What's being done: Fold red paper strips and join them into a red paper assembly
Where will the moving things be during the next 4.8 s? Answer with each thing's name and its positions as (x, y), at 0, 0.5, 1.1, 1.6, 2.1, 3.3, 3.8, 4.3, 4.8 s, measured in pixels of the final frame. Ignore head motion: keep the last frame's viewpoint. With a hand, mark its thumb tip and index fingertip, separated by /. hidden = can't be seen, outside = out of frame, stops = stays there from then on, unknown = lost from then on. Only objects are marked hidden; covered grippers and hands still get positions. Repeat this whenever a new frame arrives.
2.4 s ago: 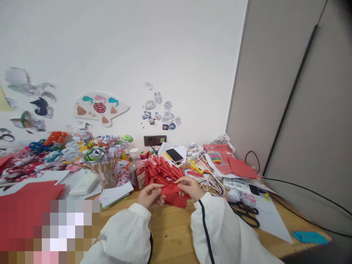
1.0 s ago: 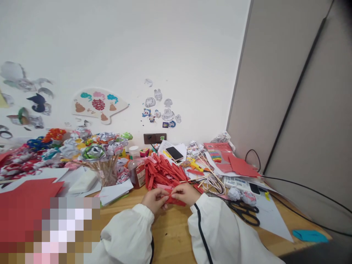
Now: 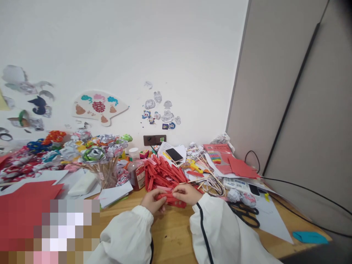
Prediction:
folded red paper strip: (169, 195) (169, 195) (168, 194) (169, 193) (165, 193) (160, 194) (159, 192) (157, 191) (160, 194)
left hand: (169, 196)/(167, 194) (168, 196)/(168, 193) (170, 197)/(168, 195) (166, 193)/(162, 191) (162, 187)/(161, 190) (156, 184)/(158, 185) (154, 183)/(154, 184) (149, 181)/(149, 182) (156, 184)/(154, 185)
right hand: (174, 194)/(173, 196) (173, 196)/(170, 194) (173, 197)/(170, 194) (173, 195)/(176, 196) (168, 196)/(172, 202) (166, 201)/(168, 211) (167, 199)/(166, 208) (168, 199)/(167, 207) (165, 203)/(167, 209)

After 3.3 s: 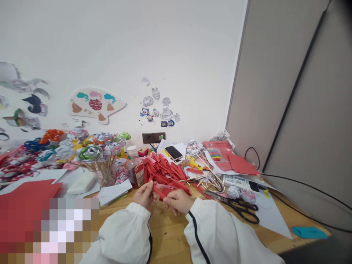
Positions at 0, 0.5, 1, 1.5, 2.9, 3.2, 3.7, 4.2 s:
folded red paper strip: (159, 192) (158, 190) (157, 189) (160, 192) (162, 193) (151, 181) stops
left hand: (155, 182)/(157, 183) (153, 181)/(153, 182) (148, 180)/(148, 180) (155, 182)/(154, 183) (162, 187)/(156, 194) (154, 179)/(158, 186) stops
right hand: (165, 198)/(167, 209) (166, 197)/(166, 206) (167, 196)/(167, 204) (164, 200)/(167, 207) (164, 198)/(166, 208) (174, 186)/(176, 194) (174, 198)/(178, 190) (177, 193)/(178, 194)

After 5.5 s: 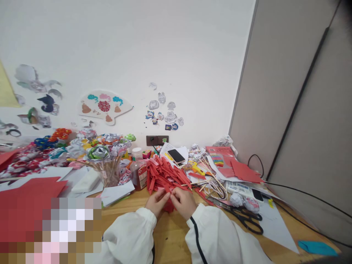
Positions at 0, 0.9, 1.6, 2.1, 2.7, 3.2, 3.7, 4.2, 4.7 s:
folded red paper strip: (169, 201) (168, 208) (168, 210) (167, 208) (166, 209) (166, 209) (166, 208) (168, 205) (174, 196)
left hand: (171, 193)/(169, 189) (174, 199)/(173, 200) (172, 194)/(175, 203) (172, 195)/(173, 202) (173, 196)/(172, 199) (172, 196)/(171, 200) (172, 196)/(171, 201) (173, 196)/(169, 201) (174, 197)/(168, 204)
right hand: (172, 195)/(172, 196) (173, 192)/(174, 192) (172, 191)/(172, 196) (173, 190)/(175, 196) (173, 193)/(173, 195) (173, 191)/(174, 198) (174, 190)/(174, 197) (176, 189)/(176, 194) (182, 182)/(179, 186)

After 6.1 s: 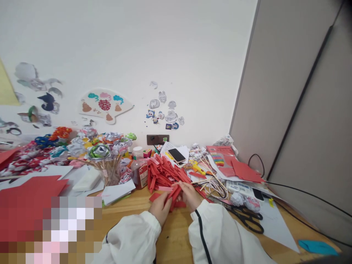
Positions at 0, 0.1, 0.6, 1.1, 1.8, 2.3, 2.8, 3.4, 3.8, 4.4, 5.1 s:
folded red paper strip: (174, 196) (174, 197) (171, 198) (170, 207) (169, 207) (168, 213) (168, 214) (166, 211) (166, 215) (172, 188) (173, 182)
left hand: (172, 197)/(176, 194) (172, 195)/(175, 198) (171, 192)/(171, 192) (171, 193)/(173, 191) (172, 194)/(174, 195) (171, 194)/(173, 202) (172, 196)/(175, 197) (170, 194)/(172, 195) (171, 192)/(171, 196) (168, 190)/(165, 195) (169, 190)/(164, 194)

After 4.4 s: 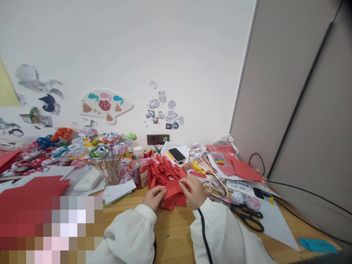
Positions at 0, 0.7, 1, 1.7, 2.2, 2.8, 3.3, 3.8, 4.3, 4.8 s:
folded red paper strip: (173, 188) (173, 182) (171, 181) (171, 182) (170, 181) (172, 188) (168, 198) (170, 202) stops
left hand: (168, 190)/(166, 195) (169, 190)/(165, 194) (170, 191)/(165, 196) (173, 192)/(170, 199) (172, 193)/(168, 198) (175, 196)/(173, 198) (169, 191)/(171, 188) (171, 194)/(173, 193) stops
right hand: (180, 187)/(176, 185) (172, 198)/(170, 195) (174, 191)/(173, 192) (175, 191)/(174, 192) (177, 187)/(178, 179) (173, 194)/(172, 185) (175, 191)/(173, 194) (175, 190)/(173, 191) (173, 195)/(174, 192) (174, 195)/(174, 192)

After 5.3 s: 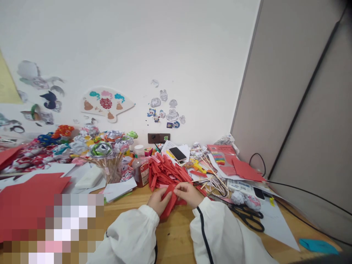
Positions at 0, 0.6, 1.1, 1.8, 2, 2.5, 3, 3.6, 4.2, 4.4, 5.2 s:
folded red paper strip: (169, 202) (169, 202) (169, 205) (171, 207) (172, 207) (175, 209) (177, 212) (177, 211) (178, 208) (179, 209) (172, 190)
left hand: (172, 192)/(174, 195) (172, 191)/(174, 194) (173, 193)/(173, 197) (171, 188)/(173, 193) (174, 193)/(174, 196) (174, 194)/(175, 201) (175, 199)/(172, 204) (176, 201)/(169, 204) (176, 197)/(170, 202) (176, 199)/(172, 201) (167, 187)/(166, 184)
right hand: (175, 192)/(175, 193) (173, 193)/(175, 195) (175, 190)/(177, 197) (175, 193)/(175, 193) (176, 192)/(175, 192) (176, 194)/(174, 195) (176, 196)/(174, 196) (174, 197)/(173, 199) (174, 196)/(173, 195) (175, 196)/(174, 195) (180, 187)/(178, 182)

